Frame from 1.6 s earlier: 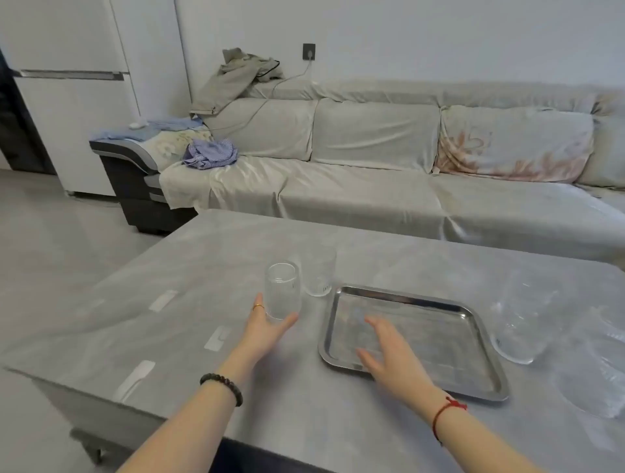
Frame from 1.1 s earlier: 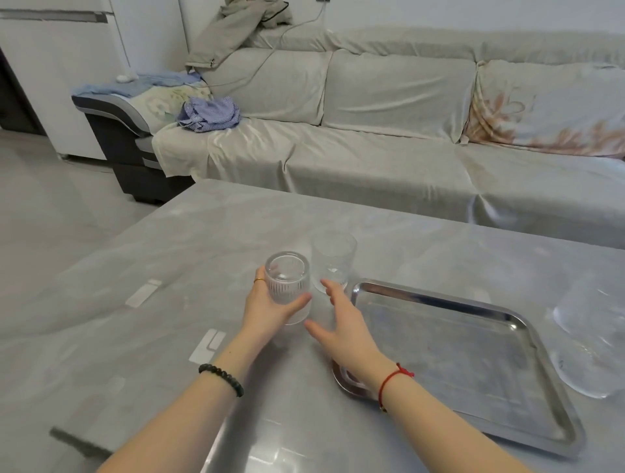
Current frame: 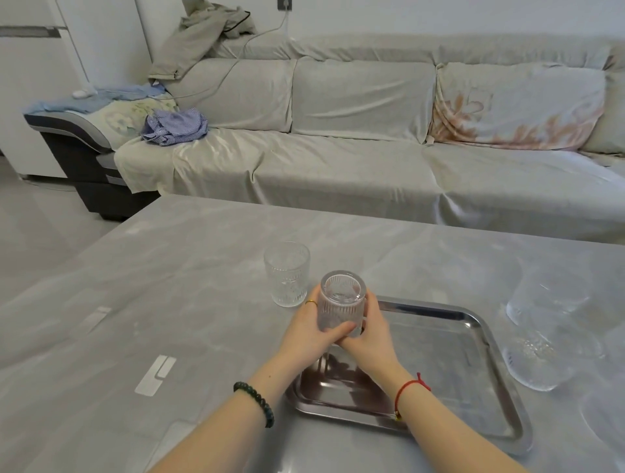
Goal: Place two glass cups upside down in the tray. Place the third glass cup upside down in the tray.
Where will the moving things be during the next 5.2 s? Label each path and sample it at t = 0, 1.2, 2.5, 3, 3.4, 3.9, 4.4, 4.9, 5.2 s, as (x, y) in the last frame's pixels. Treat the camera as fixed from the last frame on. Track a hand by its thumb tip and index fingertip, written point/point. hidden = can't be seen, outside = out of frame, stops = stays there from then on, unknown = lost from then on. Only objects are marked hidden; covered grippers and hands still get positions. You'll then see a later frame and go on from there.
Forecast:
ribbed glass cup: (288, 274) (288, 273) (428, 350) (402, 316) (397, 313) stops
ribbed glass cup: (547, 357) (547, 357) (547, 357) (547, 357) (547, 357) (547, 357) (547, 357) (543, 344) (535, 335)
left hand: (356, 324)/(340, 287) (308, 285)/(273, 260) (395, 331)/(390, 344) (403, 323)/(374, 296) (411, 341)/(375, 304) (391, 361)/(383, 322) (322, 398)/(300, 353) (342, 424)/(298, 343) (340, 422)/(296, 342)
right hand: (323, 335)/(346, 288) (337, 340)/(357, 317) (406, 368)/(429, 326) (382, 325)/(412, 295) (383, 344)/(409, 304) (459, 361)/(486, 328) (519, 388)/(580, 366) (509, 362)/(565, 352) (508, 358)/(558, 327)

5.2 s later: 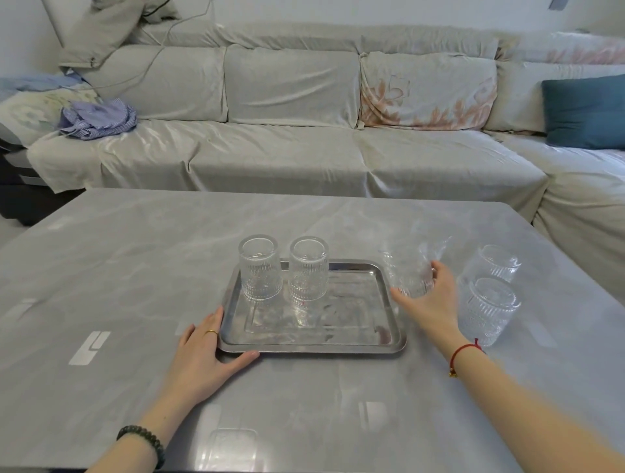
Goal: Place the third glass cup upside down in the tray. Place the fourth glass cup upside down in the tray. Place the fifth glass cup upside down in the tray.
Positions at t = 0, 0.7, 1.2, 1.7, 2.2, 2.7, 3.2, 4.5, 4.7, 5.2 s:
ribbed glass cup: (410, 268) (356, 271) (356, 266) stops
ribbed glass cup: (487, 310) (487, 310) (487, 310) (485, 311) (444, 292) (271, 297) (253, 302) stops
ribbed glass cup: (432, 244) (432, 244) (432, 244) (432, 244) (432, 244) (432, 244) (432, 244) (431, 250) (419, 257) (316, 301)
left hand: (258, 353)/(224, 301) (257, 352)/(221, 300) (256, 352)/(222, 296) (481, 352)/(450, 296) (463, 328)/(424, 265) (279, 323)/(264, 269) (262, 319)/(239, 268) (256, 348)/(222, 297) stops
right hand: (391, 287)/(426, 260) (345, 266)/(359, 233) (370, 269)/(385, 235) (470, 320)/(511, 285) (424, 301)/(460, 272) (248, 313)/(283, 272) (240, 317)/(263, 278) (409, 253)/(442, 245) (409, 272)/(418, 262) (301, 305)/(318, 260)

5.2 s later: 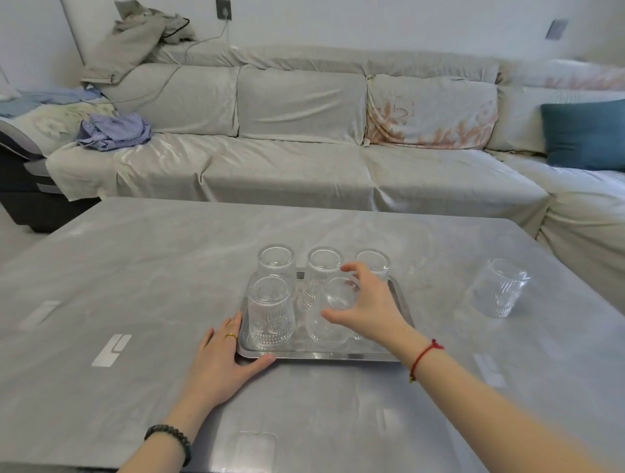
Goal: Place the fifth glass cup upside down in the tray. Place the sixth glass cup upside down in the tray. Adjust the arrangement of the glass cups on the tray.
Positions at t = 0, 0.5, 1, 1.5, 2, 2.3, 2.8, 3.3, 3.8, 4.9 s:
ribbed glass cup: (334, 308) (322, 314) stops
ribbed glass cup: (499, 287) (499, 287) (499, 287) (504, 282) (509, 280) (451, 285) (379, 312) (373, 314) stops
left hand: (274, 356)/(243, 303) (274, 355)/(240, 303) (275, 354)/(250, 325) (503, 277)/(476, 260) (531, 289)/(488, 249) (480, 298)/(430, 251) (369, 340)/(356, 293) (275, 319)/(238, 276) (283, 316)/(258, 283) (281, 261)/(269, 249)
right hand: (321, 312)/(337, 268) (305, 317)/(326, 267) (490, 294)/(534, 277) (484, 288)/(520, 271) (490, 298)/(511, 274) (436, 309)/(455, 274) (359, 323)/(389, 285) (373, 313)/(398, 278) (315, 328)/(344, 301) (366, 263)/(376, 253)

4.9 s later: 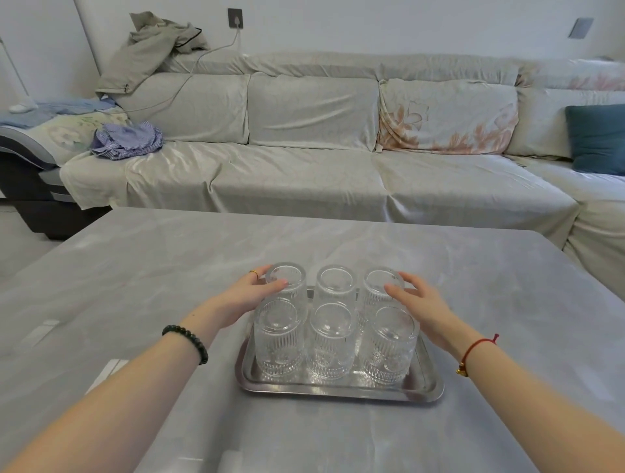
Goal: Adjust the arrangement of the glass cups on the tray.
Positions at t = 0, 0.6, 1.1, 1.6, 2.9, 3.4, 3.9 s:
left hand: (288, 282)/(276, 267) (290, 280)/(283, 268) (258, 347)/(247, 306) (281, 364)/(263, 317) (334, 380)/(337, 350) (253, 388)/(228, 346) (253, 392)/(233, 350)
right hand: (381, 285)/(392, 272) (321, 281)/(333, 259) (387, 346)/(416, 287) (368, 367)/(404, 315) (337, 388)/(337, 359) (422, 391)/(445, 355) (421, 401)/(424, 373)

